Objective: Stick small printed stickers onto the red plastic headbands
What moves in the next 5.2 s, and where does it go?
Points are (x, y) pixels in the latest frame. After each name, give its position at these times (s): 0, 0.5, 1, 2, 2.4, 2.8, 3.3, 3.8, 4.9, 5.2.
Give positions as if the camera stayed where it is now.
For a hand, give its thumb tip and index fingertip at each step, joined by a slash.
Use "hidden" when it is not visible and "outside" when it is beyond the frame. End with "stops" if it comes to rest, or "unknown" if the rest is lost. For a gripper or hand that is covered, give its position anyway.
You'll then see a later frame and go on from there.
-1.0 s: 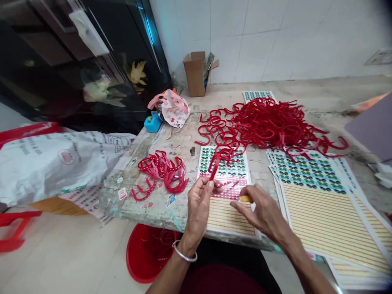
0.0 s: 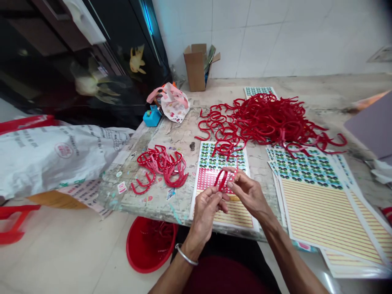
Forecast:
red plastic headband: (222, 177) (223, 180) (223, 180) (223, 181) (223, 183) (226, 185) (228, 186) (230, 189) (235, 196) (234, 197)
red and white sticker strip: (230, 176) (232, 175) (231, 178) (243, 180) (243, 171) (235, 175) (236, 174) (235, 179) (235, 193) (234, 195)
left hand: (222, 192)/(226, 194) (224, 193)/(227, 195) (225, 195)/(227, 196) (225, 192)/(227, 200) (224, 192)/(226, 200) (225, 195)/(227, 203) (232, 200)/(236, 203) (231, 202)/(236, 207) (232, 211)/(239, 207) (229, 213)/(235, 212)
right hand: (230, 183)/(231, 189) (228, 184)/(229, 187) (228, 184)/(230, 188) (230, 186)/(227, 184) (230, 184)/(226, 185) (233, 180)/(230, 179) (232, 186)/(230, 185) (233, 185)/(229, 183) (231, 204)/(230, 186) (230, 204)/(230, 182)

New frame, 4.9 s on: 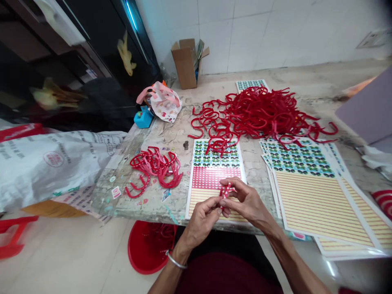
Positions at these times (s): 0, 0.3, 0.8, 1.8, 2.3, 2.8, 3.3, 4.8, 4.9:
red plastic headband: (225, 194) (224, 195) (223, 202) (174, 179) stops
red plastic headband: hidden hidden hidden (219, 171) (215, 166) (188, 167) (190, 175) (194, 173) (203, 169)
red and white sticker strip: (227, 190) (226, 192) (224, 203) hidden hidden hidden hidden hidden hidden
red and white sticker strip: hidden hidden hidden hidden hidden hidden hidden (293, 176) (245, 181)
small yellow craft knife: hidden hidden hidden (228, 195) (228, 195) (229, 196) (201, 187) (253, 173) (259, 172)
left hand: (225, 209)/(231, 204) (222, 211)/(228, 209) (219, 215)/(225, 218) (195, 192)/(199, 189) (213, 186)/(213, 184) (186, 184)/(186, 181) (190, 186)/(190, 185) (196, 184)/(196, 186) (202, 184)/(203, 185)
right hand: (223, 201)/(222, 184) (223, 202)/(222, 180) (228, 190)/(222, 186) (231, 175)/(234, 181) (226, 176)/(225, 180) (231, 199)/(226, 196) (207, 186)/(204, 187) (288, 164)/(291, 161) (255, 177)/(259, 173)

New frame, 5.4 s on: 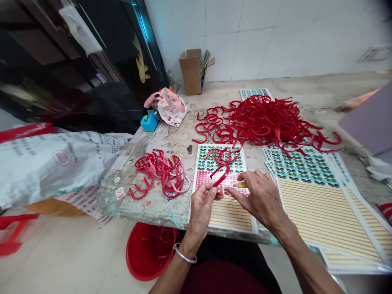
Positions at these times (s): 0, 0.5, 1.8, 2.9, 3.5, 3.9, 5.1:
red plastic headband: (221, 173) (219, 171) (219, 186) (221, 189) (221, 189) (222, 188) (224, 192)
red and white sticker strip: (224, 192) (223, 187) (227, 184) (231, 185) (238, 181) (237, 176) (234, 179)
small yellow craft knife: (240, 185) hidden (235, 200) stops
left hand: (216, 188)/(218, 188) (216, 187)/(218, 186) (221, 197)/(223, 199) (224, 195)/(225, 203) (223, 197)/(224, 204) (223, 197)/(224, 204) (228, 203)/(235, 207)
right hand: (231, 191)/(240, 186) (231, 192)/(226, 190) (225, 188)/(223, 183) (227, 188)/(223, 186) (229, 187)/(223, 185) (228, 186)/(225, 182) (229, 187)/(226, 188)

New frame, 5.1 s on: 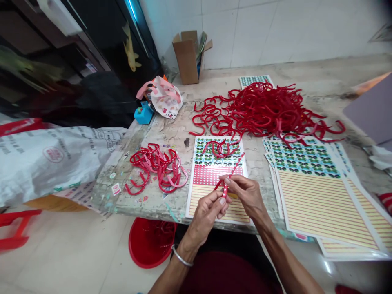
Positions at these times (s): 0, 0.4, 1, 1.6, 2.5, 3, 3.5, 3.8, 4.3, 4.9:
red plastic headband: (222, 187) (221, 193) (224, 188) (223, 189) (228, 192) (228, 190) (227, 190) (228, 192) (229, 194) (231, 195)
red and white sticker strip: (232, 173) (230, 178) (234, 181) (227, 191) (241, 180) (240, 180) (239, 178) (238, 179) (238, 182) (240, 184)
left hand: (226, 198)/(233, 202) (225, 194)/(233, 203) (230, 201)/(233, 203) (231, 198)/(233, 199) (228, 196)/(233, 202) (229, 196)/(233, 203) (228, 198)/(230, 208) (228, 199)/(229, 209) (232, 197)/(236, 206) (236, 202)/(240, 199)
right hand: (227, 182)/(224, 182) (225, 188)/(222, 187) (232, 186)/(228, 188) (234, 198)/(228, 194) (236, 186)/(233, 186) (234, 187)/(231, 185) (233, 187)/(229, 187) (232, 187)/(228, 187) (234, 193)/(227, 190) (237, 189)/(235, 189)

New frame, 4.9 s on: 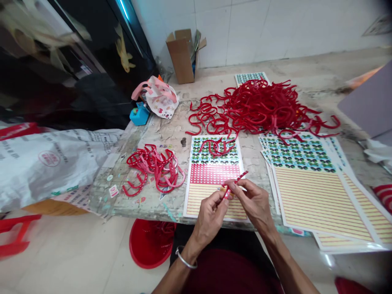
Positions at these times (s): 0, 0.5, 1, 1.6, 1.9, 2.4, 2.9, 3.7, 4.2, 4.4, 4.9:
red plastic headband: (226, 194) (228, 197) (233, 188) (236, 190) (237, 192) (233, 197) (202, 182) hidden hidden hidden hidden
red and white sticker strip: (235, 182) (230, 194) (234, 186) (236, 190) (237, 191) (233, 197) (205, 184) hidden hidden hidden hidden
bunch of stickered red headbands: (153, 167) (153, 167) (153, 167) (153, 167) (153, 167) (153, 167) (153, 167) (164, 168) (167, 175) (160, 191) (158, 235)
left hand: (231, 200)/(235, 197) (236, 200)/(240, 197) (230, 199)/(236, 203) (229, 206)/(237, 206) (232, 208)/(238, 217) (230, 206)/(236, 210) (203, 195)/(209, 192) (117, 149)/(126, 148) (141, 154)/(148, 157) (118, 177)/(130, 178) (78, 230)/(96, 226)
right hand: (232, 187)/(230, 187) (238, 195)/(236, 195) (239, 188)/(239, 176) (227, 201)/(233, 174) (231, 197)/(231, 180) (233, 190)/(229, 183) (224, 187)/(219, 178) (165, 189)/(166, 159) (150, 197)/(144, 167) (135, 223)/(125, 191) (106, 259)/(90, 248)

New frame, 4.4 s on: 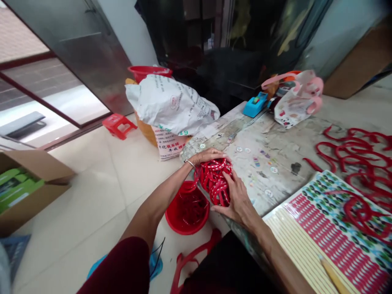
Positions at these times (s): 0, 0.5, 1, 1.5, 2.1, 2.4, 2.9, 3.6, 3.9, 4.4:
red plastic headband: hidden hidden hidden outside outside outside outside outside (317, 206) (297, 208)
small yellow craft knife: (334, 276) (334, 276) (334, 276) (334, 276) (334, 276) (334, 276) (334, 276) (334, 276) (331, 277) (325, 255)
bunch of stickered red headbands: (214, 178) (188, 206) stops
printed sticker sheet: (334, 241) (334, 241) (334, 241) (330, 243) (364, 269) (369, 273) stops
left hand: (228, 156)/(232, 163) (184, 175)/(191, 180) (222, 196)/(229, 202) (350, 230)/(350, 234) (360, 242)/(355, 239) outside/(391, 266) outside outside (309, 225)/(304, 220) (293, 230)/(290, 225)
right hand: (214, 206)/(225, 172) (184, 212)/(181, 194) (220, 229)/(216, 209) outside/(388, 230) outside outside outside outside outside (361, 280)/(347, 273)

